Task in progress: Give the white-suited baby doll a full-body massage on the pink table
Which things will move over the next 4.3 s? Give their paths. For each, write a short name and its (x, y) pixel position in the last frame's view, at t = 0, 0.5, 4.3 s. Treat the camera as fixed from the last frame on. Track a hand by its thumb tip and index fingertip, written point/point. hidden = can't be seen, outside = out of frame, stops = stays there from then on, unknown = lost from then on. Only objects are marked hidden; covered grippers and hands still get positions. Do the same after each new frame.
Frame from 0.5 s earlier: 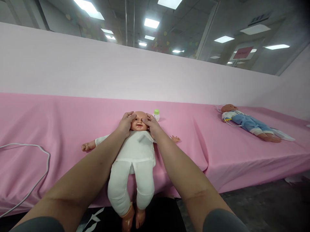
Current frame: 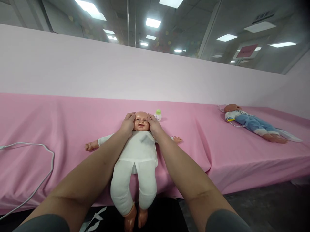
left hand: (136, 115)/(136, 114) (142, 126)/(139, 114) (142, 121)/(137, 114)

